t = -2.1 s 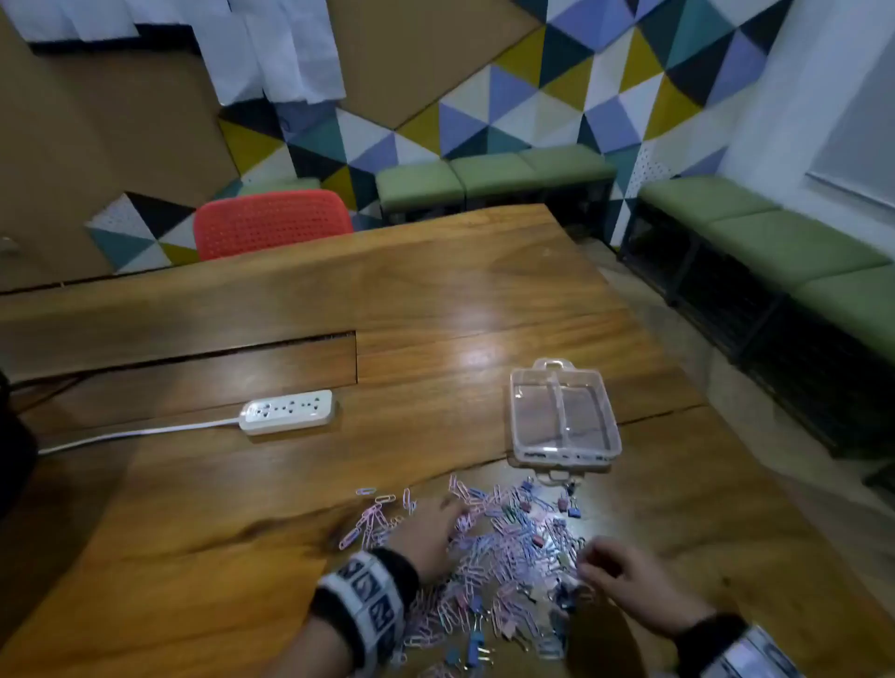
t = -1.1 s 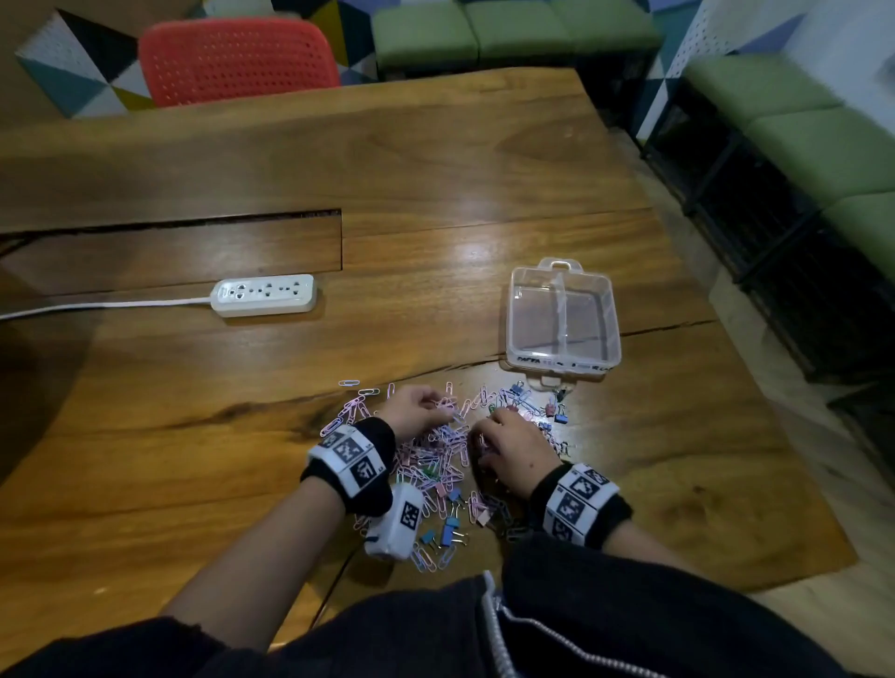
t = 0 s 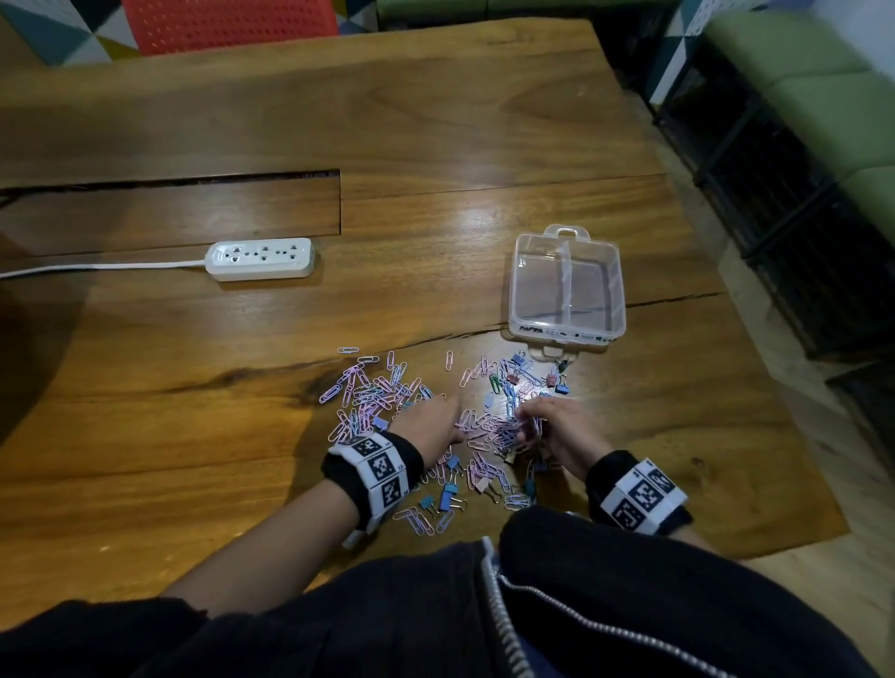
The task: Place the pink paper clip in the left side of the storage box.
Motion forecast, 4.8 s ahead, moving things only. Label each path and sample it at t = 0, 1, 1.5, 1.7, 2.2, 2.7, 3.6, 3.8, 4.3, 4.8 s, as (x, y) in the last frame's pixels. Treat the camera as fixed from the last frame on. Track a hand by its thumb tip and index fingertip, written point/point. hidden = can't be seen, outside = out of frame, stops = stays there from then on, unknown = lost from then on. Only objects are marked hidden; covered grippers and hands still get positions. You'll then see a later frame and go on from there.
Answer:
small bunch of pink paper clips: (536, 425) (525, 402) (533, 410) (540, 418) hidden hidden (533, 308) (533, 308) hidden hidden
bunch of colored paper clips: hidden hidden hidden hidden (442, 393) hidden hidden hidden (542, 303) (542, 303)
left hand: (470, 430)/(454, 413) (473, 370)/(485, 385) (510, 379)/(476, 351) (494, 380)/(482, 378) (454, 368)/(454, 386) (478, 423)/(430, 438) (489, 340)/(481, 350) (529, 286)/(526, 289) (544, 283)/(552, 274) (524, 436)/(528, 376)
right hand: (521, 404)/(518, 412) (507, 401)/(511, 409) (532, 394)/(532, 405) (522, 385)/(527, 399) (464, 428)/(482, 406) (482, 409)/(482, 415) (550, 284)/(537, 282) (582, 286)/(569, 280) (578, 425)/(579, 416) (566, 416)/(563, 397)

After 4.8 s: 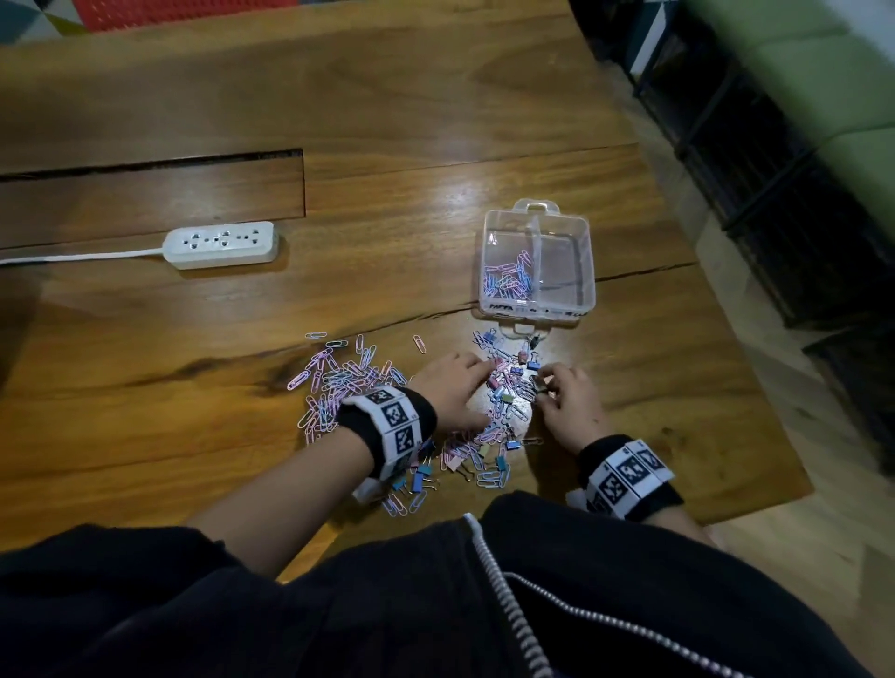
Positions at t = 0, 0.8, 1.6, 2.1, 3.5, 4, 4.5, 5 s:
small bunch of colored paper clips: hidden hidden hidden (539, 379) (552, 381) (520, 359) (543, 374) (568, 391)
left hand: (495, 414)/(499, 354) (482, 426)/(507, 398) (452, 360)/(464, 352) (494, 384)/(482, 375) (480, 384)/(472, 386) (519, 374)/(511, 355) (497, 378)/(487, 370) (488, 321)/(485, 337)
right hand: (537, 392)/(535, 373) (506, 408)/(520, 370) (520, 392)/(513, 388) (538, 376)/(530, 357) (535, 380)/(537, 377) (521, 360)/(537, 372) (517, 374)/(525, 375) (555, 369)/(551, 372)

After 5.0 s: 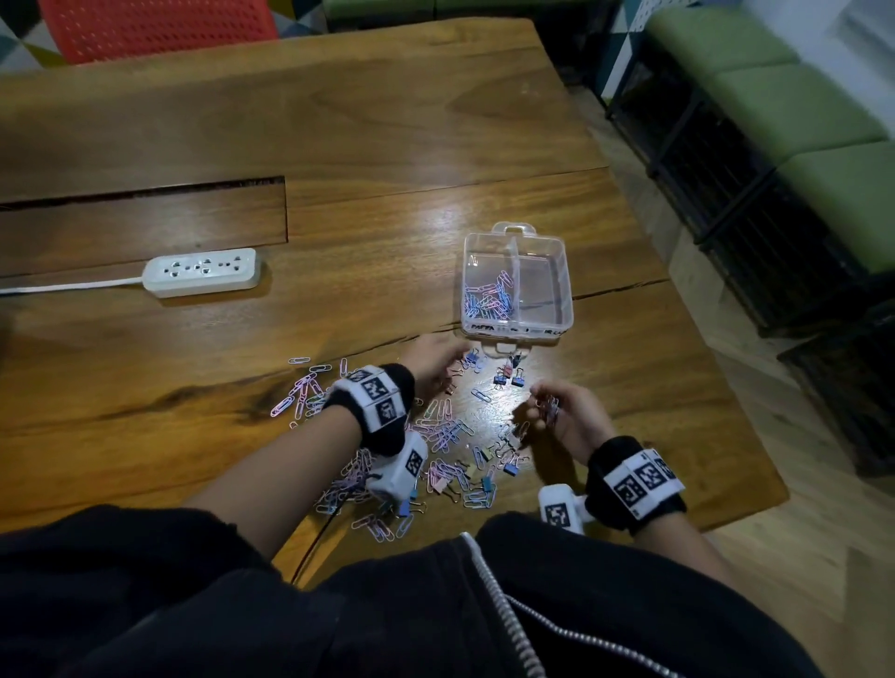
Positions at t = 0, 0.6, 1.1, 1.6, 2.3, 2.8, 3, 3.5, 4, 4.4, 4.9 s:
bunch of colored paper clips: hidden hidden (447, 345) hidden hidden hidden hidden hidden hidden hidden (428, 412)
small bunch of colored paper clips: (550, 408) (538, 393) (529, 381) hidden hidden (552, 402) (562, 441) (557, 432) (552, 424) (550, 414) (547, 402)
left hand: (470, 342)/(467, 358) (468, 360)/(455, 373) (463, 322)/(457, 348) (480, 355)/(464, 345) (457, 379)/(458, 372) (483, 402)/(473, 398) (475, 388)/(472, 409) (468, 407)/(463, 404) (461, 453)/(463, 421) (457, 438)/(437, 425) (443, 396)/(448, 407)
right hand: (537, 387)/(533, 390) (513, 390)/(531, 383) (509, 390)/(513, 389) (517, 363)/(513, 362) (514, 381)/(516, 379) (548, 399)/(545, 391) (551, 407)/(543, 419) (516, 429)/(513, 426) (545, 402)/(534, 413) (493, 431)/(499, 423) (525, 405)/(528, 401)

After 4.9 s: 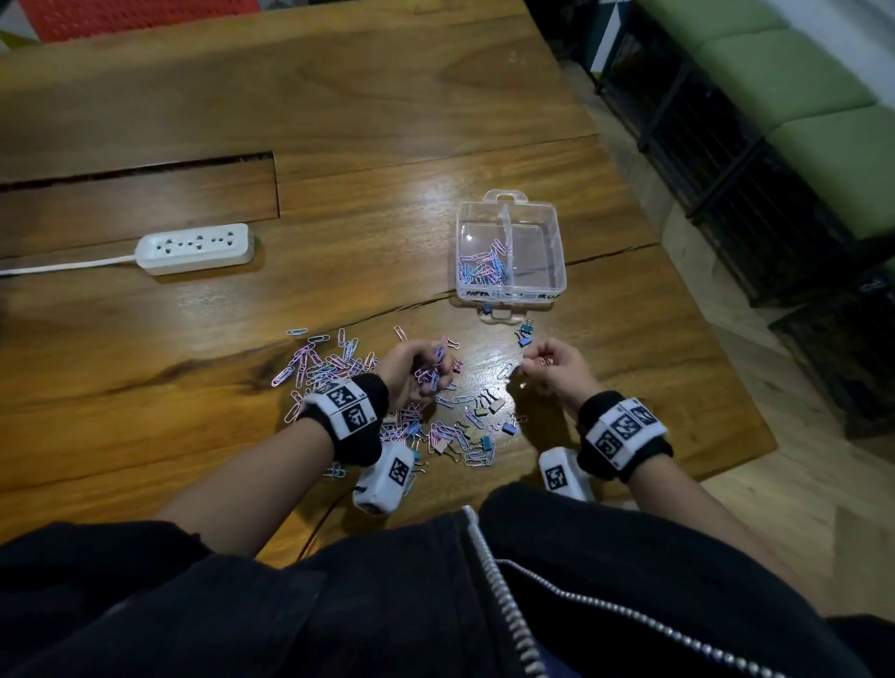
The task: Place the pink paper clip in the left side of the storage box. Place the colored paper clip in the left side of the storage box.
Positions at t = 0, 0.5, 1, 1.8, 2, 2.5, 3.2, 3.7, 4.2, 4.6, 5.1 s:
bunch of colored paper clips: (427, 373) hidden hidden hidden hidden hidden hidden (481, 388) (489, 241) (478, 257) (478, 257)
small bunch of colored paper clips: (543, 362) hidden hidden hidden (539, 410) hidden hidden hidden hidden (489, 242) hidden
left hand: (441, 359)/(446, 367) (470, 375)/(458, 378) (467, 387)/(450, 384) (476, 417)/(471, 406) (472, 408)/(460, 403) (460, 368)/(449, 358) (482, 422)/(499, 429) (495, 391)/(488, 395) (493, 228)/(496, 229) (476, 222)/(482, 222) (409, 348)/(418, 332)
right hand: (521, 366)/(524, 361) (489, 381)/(511, 385) (520, 437)/(520, 406) (517, 398)/(516, 401) (527, 380)/(518, 385) (497, 422)/(499, 415) (531, 352)/(543, 361) (521, 355)/(521, 359) (522, 304)/(525, 311) (490, 227)/(484, 233) (465, 354)/(453, 354)

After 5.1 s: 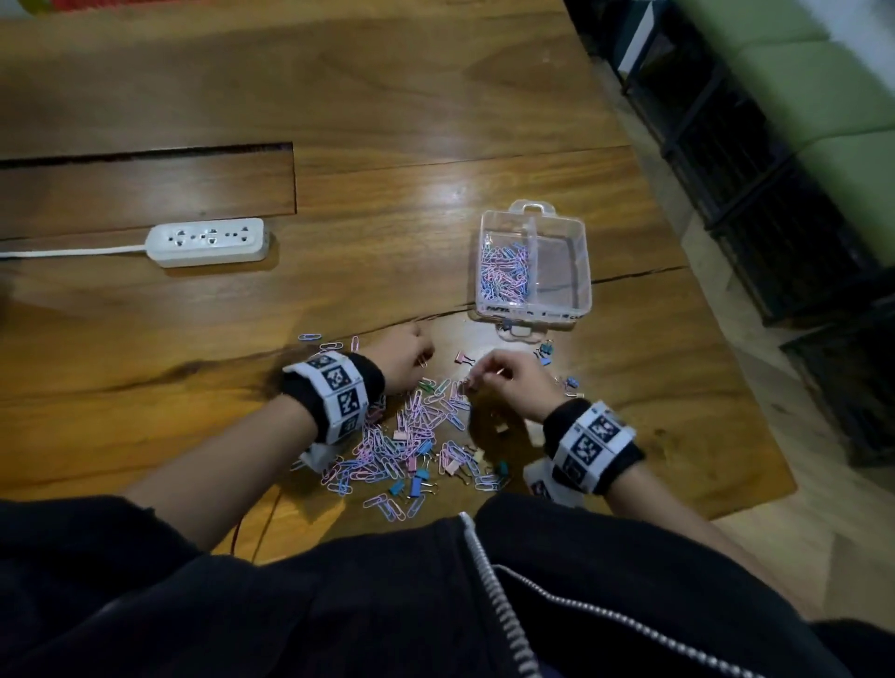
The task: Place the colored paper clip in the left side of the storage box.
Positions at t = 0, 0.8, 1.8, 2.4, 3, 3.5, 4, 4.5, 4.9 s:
bunch of pink and blue paper clips: hidden hidden (480, 407) (463, 409) (448, 410) (512, 427) (515, 424) (518, 421) (520, 419)
left hand: (425, 363)/(434, 345) (420, 377)/(425, 370) (437, 410)/(424, 398) (413, 365)/(413, 381) (427, 427)/(425, 415) (415, 379)/(416, 390) (432, 420)/(430, 402) (427, 370)/(429, 387) (459, 390)/(448, 385)
right hand: (483, 374)/(471, 374) (454, 406)/(447, 390) (463, 383)/(467, 398) (444, 421)/(436, 402) (453, 410)/(449, 401) (510, 404)/(496, 415) (488, 441)/(507, 435) (473, 423)/(480, 414) (515, 405)/(519, 411)

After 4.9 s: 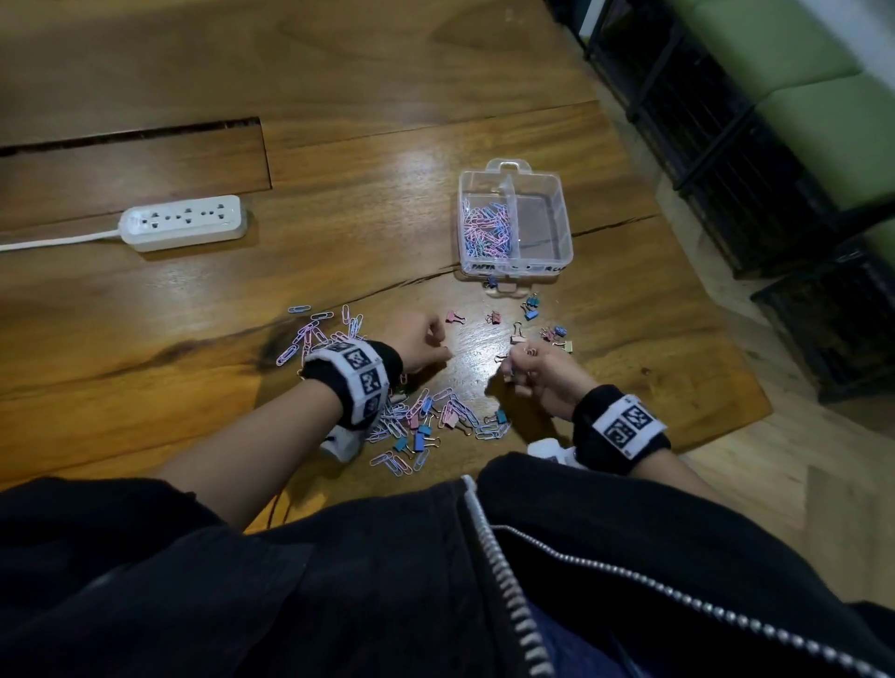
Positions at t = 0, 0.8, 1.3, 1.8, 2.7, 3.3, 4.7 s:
bunch of pink and blue paper clips: (515, 366) hidden hidden (532, 384) hidden hidden (488, 376)
left hand: (453, 347)/(442, 343) (477, 386)/(471, 381) (477, 419)/(461, 405) (470, 392)/(460, 385) (464, 412)/(465, 395) (462, 374)/(466, 371) (418, 345)/(417, 333)
right hand: (508, 355)/(513, 358) (491, 446)/(492, 420) (496, 400)/(500, 401) (514, 377)/(507, 365) (471, 394)/(481, 388) (489, 403)/(486, 393) (475, 385)/(469, 374)

